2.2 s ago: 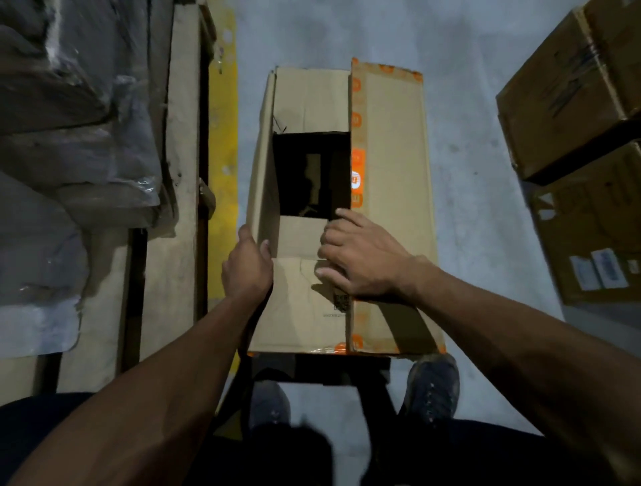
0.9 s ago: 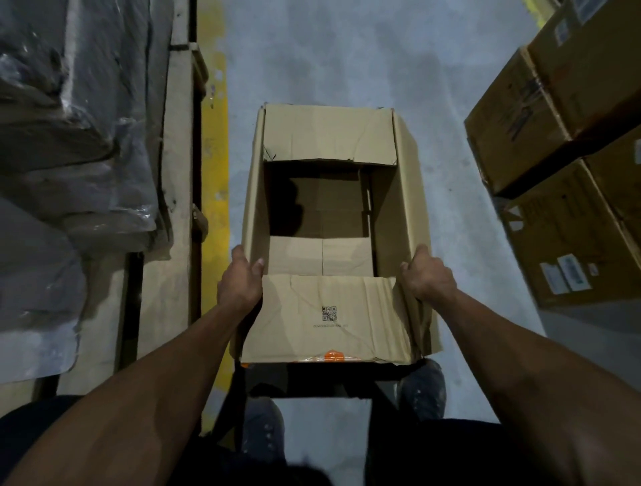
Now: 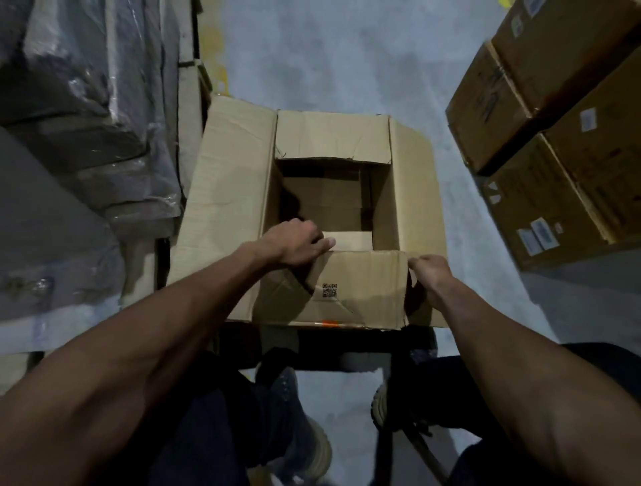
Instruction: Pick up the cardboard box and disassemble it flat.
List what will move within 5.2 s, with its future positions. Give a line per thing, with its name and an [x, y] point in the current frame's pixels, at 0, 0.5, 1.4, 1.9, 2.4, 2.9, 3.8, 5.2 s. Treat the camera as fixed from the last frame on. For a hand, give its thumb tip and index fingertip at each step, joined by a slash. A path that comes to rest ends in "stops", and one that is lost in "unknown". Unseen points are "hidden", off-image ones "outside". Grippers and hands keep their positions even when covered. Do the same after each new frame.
cardboard box with orange tape: [330, 220] [328, 241] [323, 232] [317, 256] [322, 256] [323, 228] [322, 228] [336, 249]
left hand: [334, 238]/[314, 255] [352, 343]/[339, 316] [329, 332]/[328, 327] [344, 359]/[327, 336] [318, 191]/[322, 145] [309, 122]/[316, 109] [333, 135]/[319, 135] [275, 233]/[271, 232]
right hand: [406, 262]/[407, 269] [389, 290]/[409, 292] [394, 292]/[398, 287] [392, 296]/[402, 291] [378, 218]/[402, 204] [379, 220]/[391, 207] [378, 218]/[391, 203] [402, 253]/[409, 247]

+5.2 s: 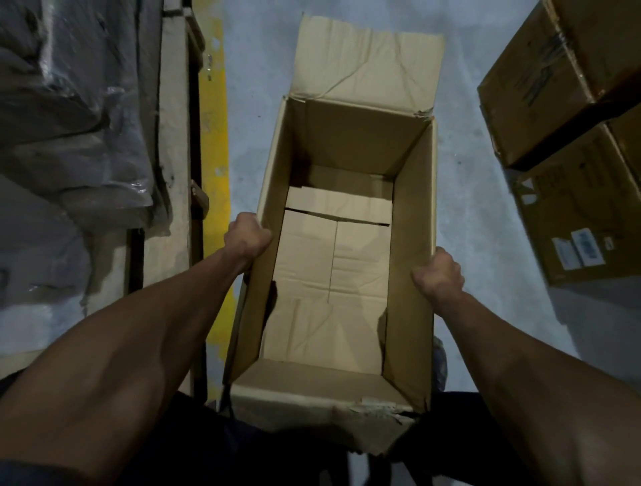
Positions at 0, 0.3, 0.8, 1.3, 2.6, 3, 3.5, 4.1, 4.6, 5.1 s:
cardboard box with orange tape: [339, 256] [337, 241] [353, 219] [379, 209] [374, 228] [387, 230] [401, 226] [493, 224] [525, 200] [394, 169]
left hand: [266, 232]/[261, 232] [253, 224]/[249, 224] [235, 190]/[215, 188] [375, 275]/[371, 227] [296, 201]/[264, 115] [269, 200]/[226, 162] [269, 212]/[247, 174] [382, 318]/[347, 266] [408, 327]/[400, 254] [379, 196]/[343, 174]
right hand: [418, 266]/[427, 257] [431, 251]/[440, 241] [498, 239]/[507, 219] [527, 220]/[527, 204] [503, 234]/[501, 225] [530, 249]/[524, 235] [540, 231]/[544, 215] [581, 175]/[606, 157] [569, 154]/[592, 131] [446, 182]/[470, 158]

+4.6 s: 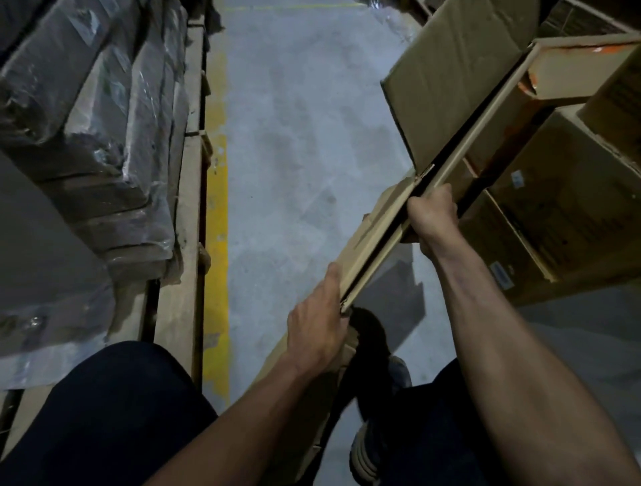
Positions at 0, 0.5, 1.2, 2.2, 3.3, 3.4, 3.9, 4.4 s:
cardboard box with orange tape: [396, 225] [325, 214] [332, 147] [325, 208] [321, 217] [320, 214] [308, 205] [317, 49]
left hand: [345, 308]/[333, 260] [313, 224]/[297, 217] [296, 134]/[286, 148] [277, 250]/[284, 279] [214, 248]/[221, 254] [220, 249]/[221, 255] [225, 219]/[213, 236] [177, 80]/[162, 111]
right hand: [413, 202]/[427, 190] [355, 219]/[374, 209] [396, 231]/[387, 233] [373, 244]/[375, 239] [387, 258]/[392, 251] [384, 259]/[388, 252] [360, 261]/[361, 257] [427, 94]/[411, 159]

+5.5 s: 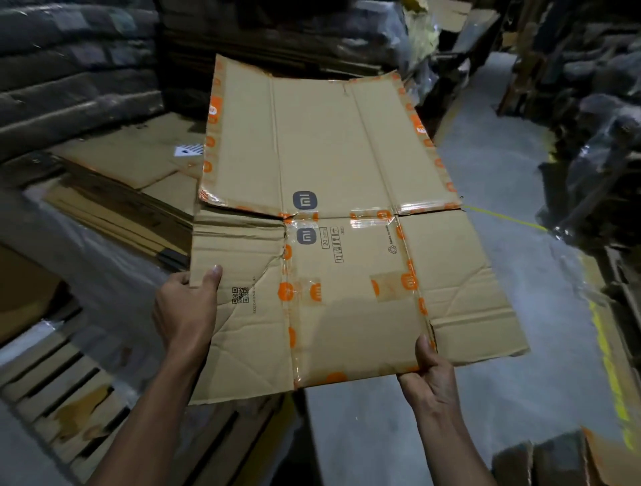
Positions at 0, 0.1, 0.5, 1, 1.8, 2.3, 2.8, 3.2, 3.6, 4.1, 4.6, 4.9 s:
cardboard box with orange tape: [339, 220] [310, 194] [232, 130] [217, 124] [224, 135] [210, 128] [208, 130] [191, 135] [191, 135] hidden hidden hidden
left hand: [216, 262]/[210, 276] [197, 243]/[191, 258] [144, 190]/[142, 209] [173, 174]/[156, 179] [217, 221]/[218, 187] [225, 188]/[208, 175] [234, 185]/[220, 179] [277, 189]/[273, 189] [359, 237]/[358, 232] [607, 382]/[586, 369] outside outside
right hand: [425, 345]/[416, 317] [395, 305]/[391, 284] [306, 185]/[307, 187] [278, 152]/[278, 157] [275, 180]/[257, 167] [252, 171]/[240, 156] [258, 171]/[255, 164] [309, 196]/[316, 193] [392, 266]/[410, 270] outside unknown

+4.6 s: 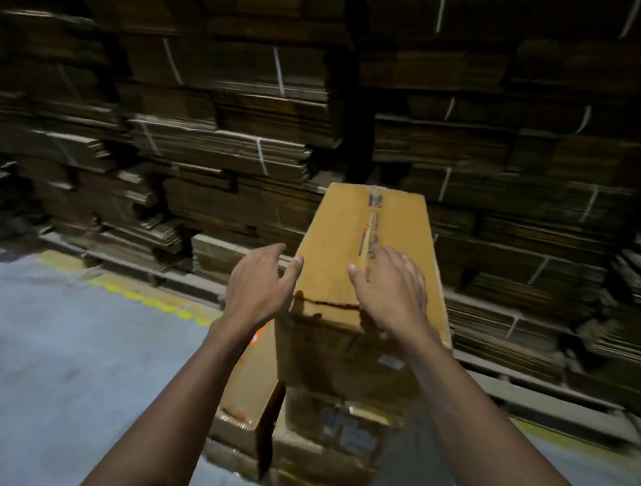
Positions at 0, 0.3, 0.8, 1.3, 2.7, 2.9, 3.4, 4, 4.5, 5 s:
brown boAt box with Flipkart tape: [361, 286] [362, 279] [373, 275] [369, 278] outside outside outside outside outside outside
left hand: [302, 255]/[284, 243] [334, 237]/[320, 227] [353, 227]/[336, 211] [347, 227]/[326, 208] outside outside outside outside outside outside
right hand: [351, 263]/[374, 243] [392, 248]/[421, 242] [398, 238]/[437, 246] [395, 241]/[424, 256] outside outside outside outside outside outside

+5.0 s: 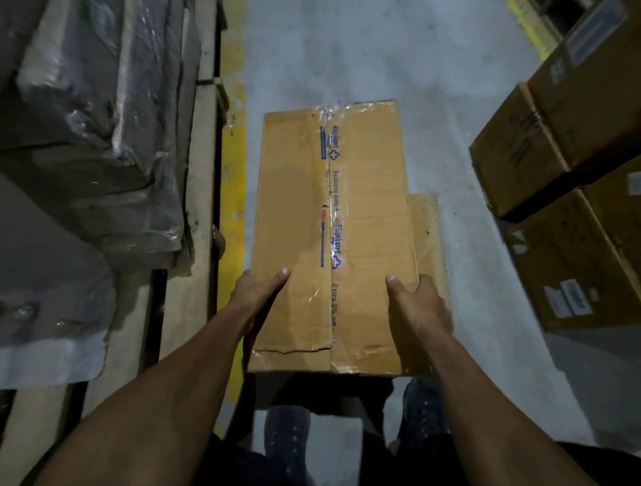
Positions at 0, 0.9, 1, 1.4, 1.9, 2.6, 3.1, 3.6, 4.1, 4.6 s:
brown boAt box with Flipkart tape: [333, 238] [349, 244] [342, 235] [325, 238] [354, 243] [401, 252] [334, 228] [335, 242] [388, 251] [359, 245]
left hand: [287, 267]/[262, 274] [313, 272]/[291, 235] [302, 256]/[287, 211] [312, 271]/[280, 218] [345, 279]/[334, 250] [360, 305]/[345, 278] [339, 277]/[318, 229] [345, 287]/[330, 267] [319, 296]/[286, 272] [280, 282]/[275, 294]
right hand: [393, 271]/[416, 276] [405, 278]/[413, 296] [401, 273]/[401, 292] [393, 274]/[403, 284] [376, 275]/[404, 258] [447, 287]/[457, 294] [390, 266]/[401, 276] [367, 256]/[392, 251] [451, 295]/[467, 295] [404, 278]/[426, 282]

